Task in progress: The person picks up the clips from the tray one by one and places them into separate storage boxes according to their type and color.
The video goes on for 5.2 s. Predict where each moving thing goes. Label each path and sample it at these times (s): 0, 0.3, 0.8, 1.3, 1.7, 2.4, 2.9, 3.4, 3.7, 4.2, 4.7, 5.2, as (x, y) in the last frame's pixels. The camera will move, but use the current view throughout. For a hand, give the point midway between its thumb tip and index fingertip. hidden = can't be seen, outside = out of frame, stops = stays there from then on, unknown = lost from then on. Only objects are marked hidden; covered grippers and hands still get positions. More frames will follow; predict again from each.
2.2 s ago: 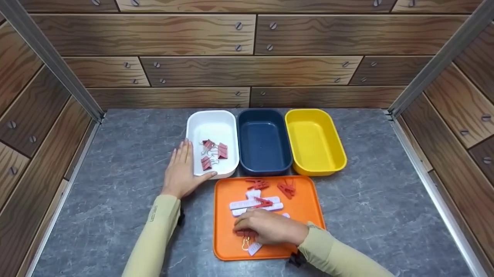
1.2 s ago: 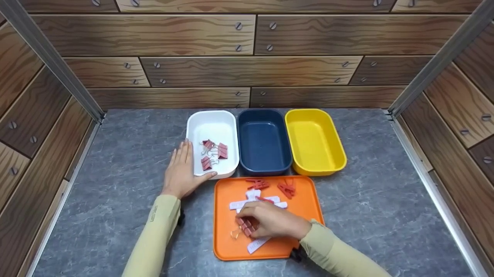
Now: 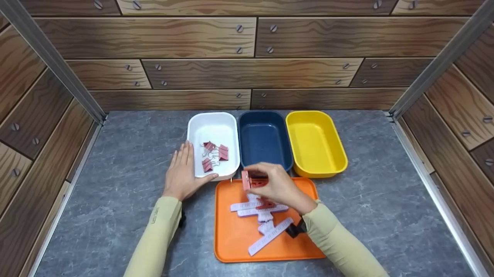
pink binder clip: (245, 181) (242, 161) (235, 143) (227, 134) (223, 125) (216, 132) stops
right hand: (252, 182) (250, 164) (242, 146) (235, 138) (230, 130) (229, 121) (236, 130) (255, 148) (265, 158) (276, 171) (288, 187) (293, 193)

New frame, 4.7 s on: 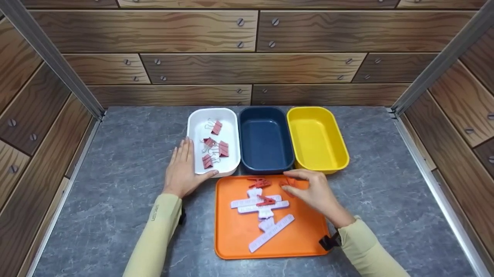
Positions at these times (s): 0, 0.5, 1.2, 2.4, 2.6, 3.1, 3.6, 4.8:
red clothespin: (285, 187) (288, 189) (289, 189) (289, 190) (288, 188) (289, 180) (286, 172) (280, 142)
right hand: (289, 183) (294, 190) (291, 194) (293, 193) (294, 191) (295, 184) (294, 175) (288, 146)

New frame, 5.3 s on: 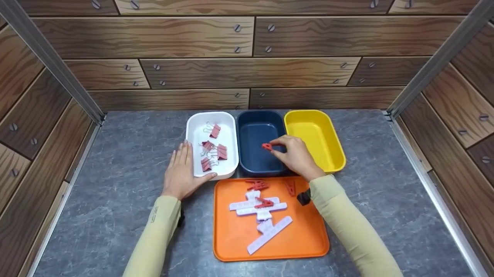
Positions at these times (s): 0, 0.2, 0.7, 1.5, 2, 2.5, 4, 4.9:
red clothespin: (268, 146) (266, 146) (262, 156) stops
right hand: (277, 151) (274, 150) (274, 146) (283, 147) (290, 151) (295, 159) (298, 189) (297, 191)

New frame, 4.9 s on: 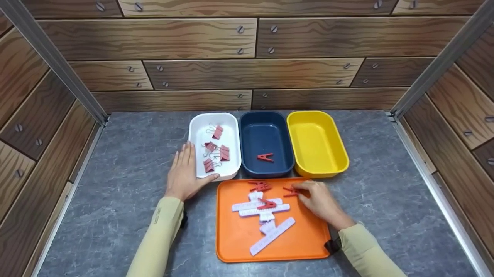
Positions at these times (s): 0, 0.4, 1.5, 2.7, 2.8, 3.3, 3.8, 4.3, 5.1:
red clothespin: (293, 192) (293, 192) (292, 188) (293, 166) (292, 165) (286, 154) (280, 142) (273, 137) (267, 148)
right hand: (300, 192) (297, 193) (296, 190) (298, 171) (297, 169) (293, 158) (286, 147) (280, 142) (276, 140)

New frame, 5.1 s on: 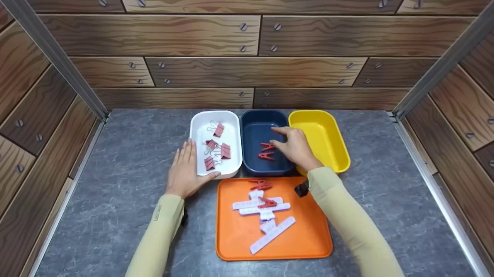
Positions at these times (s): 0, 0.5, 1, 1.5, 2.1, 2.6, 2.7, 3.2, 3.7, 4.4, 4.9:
right hand: (277, 139) (278, 141) (278, 149) (278, 162) (277, 174) (274, 185) (274, 190) (270, 202) stops

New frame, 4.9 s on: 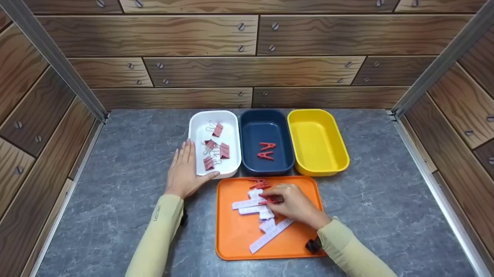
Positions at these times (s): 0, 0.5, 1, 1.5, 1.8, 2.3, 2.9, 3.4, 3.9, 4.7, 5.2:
red clothespin: (269, 200) (270, 194) (273, 188) (275, 180) (276, 171) (278, 160) (280, 150) (277, 142) (270, 135) (260, 134) (260, 133)
right hand: (270, 202) (273, 196) (277, 191) (280, 184) (281, 176) (283, 164) (284, 154) (282, 146) (277, 139) (272, 134) (273, 135)

